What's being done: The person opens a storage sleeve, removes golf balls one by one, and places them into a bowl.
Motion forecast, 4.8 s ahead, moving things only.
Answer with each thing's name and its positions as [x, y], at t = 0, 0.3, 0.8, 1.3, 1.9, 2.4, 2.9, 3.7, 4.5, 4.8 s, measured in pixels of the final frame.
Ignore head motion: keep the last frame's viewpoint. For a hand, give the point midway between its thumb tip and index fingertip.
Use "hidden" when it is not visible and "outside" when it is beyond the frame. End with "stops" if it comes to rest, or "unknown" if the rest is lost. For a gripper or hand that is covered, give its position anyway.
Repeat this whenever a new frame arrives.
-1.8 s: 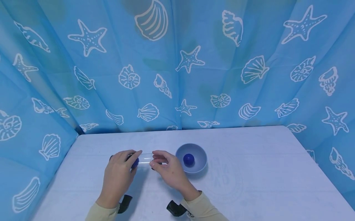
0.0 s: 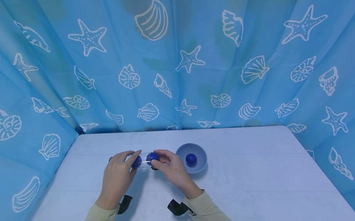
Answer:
blue golf ball: [153, 160] [154, 158] [157, 155] [161, 153] [167, 152] [170, 151] [174, 150] [180, 151] [182, 154] [183, 155]
right hand: [157, 153] [158, 152] [161, 150] [165, 148] [170, 146] [173, 147] [176, 146] [181, 147] [184, 150] [184, 151]

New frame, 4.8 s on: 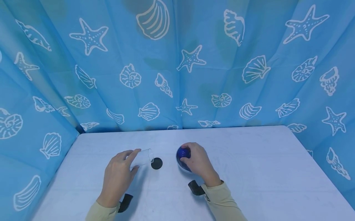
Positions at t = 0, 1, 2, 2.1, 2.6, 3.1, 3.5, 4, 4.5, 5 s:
right hand: [184, 151] [186, 154] [180, 145] [179, 144] [174, 145] [170, 144] [165, 148] [160, 149] [158, 152] [157, 154]

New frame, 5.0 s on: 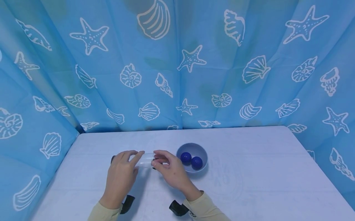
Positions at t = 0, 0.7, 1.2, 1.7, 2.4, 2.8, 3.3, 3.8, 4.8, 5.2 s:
blue golf ball: hidden [144, 161] [154, 160] [154, 160] [156, 159] [156, 158] [159, 156] [164, 152] [175, 147] [180, 145]
right hand: [157, 154] [156, 155] [157, 155] [157, 154] [158, 152] [159, 151] [162, 150] [166, 147] [176, 144] [181, 141]

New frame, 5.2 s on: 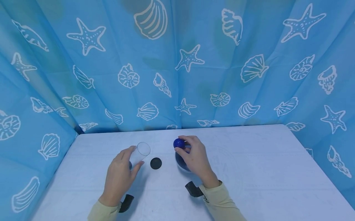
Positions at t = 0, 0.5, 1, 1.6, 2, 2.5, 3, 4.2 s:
blue golf ball: [179, 145] [183, 145] [186, 145] [188, 148] [188, 149] [187, 149] [187, 150] [187, 152]
right hand: [180, 141] [183, 140] [187, 142] [188, 144] [189, 145] [188, 146] stops

